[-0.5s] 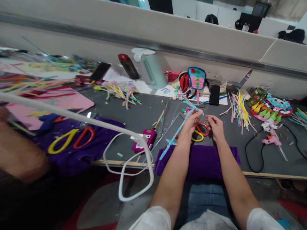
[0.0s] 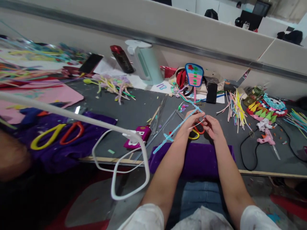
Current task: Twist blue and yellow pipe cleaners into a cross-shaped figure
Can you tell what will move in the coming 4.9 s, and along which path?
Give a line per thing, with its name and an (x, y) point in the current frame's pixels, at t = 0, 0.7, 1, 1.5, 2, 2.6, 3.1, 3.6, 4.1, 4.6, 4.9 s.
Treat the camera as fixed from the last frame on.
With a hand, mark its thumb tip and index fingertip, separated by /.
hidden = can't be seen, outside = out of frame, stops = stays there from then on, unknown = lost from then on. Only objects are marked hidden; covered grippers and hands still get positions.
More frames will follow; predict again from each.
light blue pipe cleaner cross with thin wire: (177, 128) (177, 128) (178, 128) (179, 132) (181, 135) (180, 133) (183, 135) (186, 138) (180, 133) (180, 126) (193, 118)
left hand: (205, 114)/(203, 115) (206, 115)/(204, 115) (206, 114)/(203, 115) (207, 115)/(202, 117) (205, 116)/(201, 118) (203, 114)/(198, 117) (203, 114)/(198, 118) (203, 116)/(201, 118) (204, 114)/(199, 117) (206, 115)/(204, 116) (197, 108)/(203, 114)
right hand: (206, 117)/(205, 118) (205, 118)/(205, 119) (205, 117)/(205, 118) (205, 117)/(205, 120) (205, 119)/(205, 122) (204, 117)/(203, 119) (205, 118)/(203, 120) (205, 119)/(204, 122) (207, 117)/(206, 119) (207, 116)/(207, 118) (217, 113)/(217, 115)

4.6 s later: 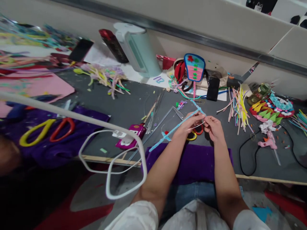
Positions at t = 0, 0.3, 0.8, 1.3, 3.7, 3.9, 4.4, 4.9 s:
light blue pipe cleaner cross with thin wire: (176, 128) (191, 118) (194, 119) (198, 120) (191, 111) (192, 111) (196, 106) (204, 101)
left hand: (205, 116)/(202, 116) (195, 108)/(202, 114) (199, 117)/(201, 118) (202, 120)/(205, 120) (189, 109)/(193, 112) (193, 108)/(198, 109) (193, 105)/(198, 105) (203, 115)/(202, 112)
right hand: (206, 118)/(206, 120) (218, 114)/(218, 116) (228, 113)/(225, 119) (225, 113)/(221, 115) (197, 111)/(196, 112) (207, 112)/(208, 109) (199, 116)/(199, 116) (207, 111)/(205, 111)

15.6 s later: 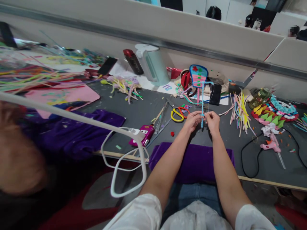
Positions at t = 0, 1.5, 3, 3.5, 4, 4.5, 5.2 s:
light blue pipe cleaner cross with thin wire: (202, 104) (203, 104) (212, 107) (216, 111) (215, 109) (204, 102) (205, 100)
left hand: (204, 117)/(203, 113) (203, 116)/(202, 113) (201, 120)/(203, 117) (203, 121)/(204, 119) (203, 120)/(205, 118) (203, 114)/(202, 111) (204, 114)/(202, 109)
right hand: (206, 113)/(205, 115) (207, 113)/(207, 112) (232, 96)/(229, 96) (228, 97)/(227, 96) (231, 97)/(230, 94) (214, 102)/(213, 104) (208, 103)/(207, 103)

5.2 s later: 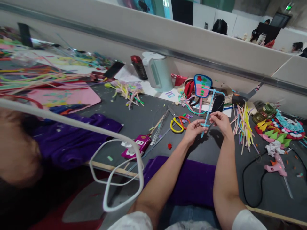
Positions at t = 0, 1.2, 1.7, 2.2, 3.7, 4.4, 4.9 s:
light blue pipe cleaner cross with thin wire: (208, 113) (202, 115) (204, 118) (201, 117) (212, 122) (209, 120) (208, 123)
left hand: (206, 128)/(205, 122) (195, 118)/(202, 116) (196, 120)/(197, 116) (195, 120)/(193, 118) (209, 131)/(209, 129) (205, 130)/(204, 127) (204, 131)/(203, 129)
right hand: (212, 117)/(211, 117) (204, 127)/(207, 129) (207, 127)/(208, 129) (205, 127)/(207, 128) (218, 125)/(218, 121) (221, 126)/(219, 120) (217, 128)/(213, 125)

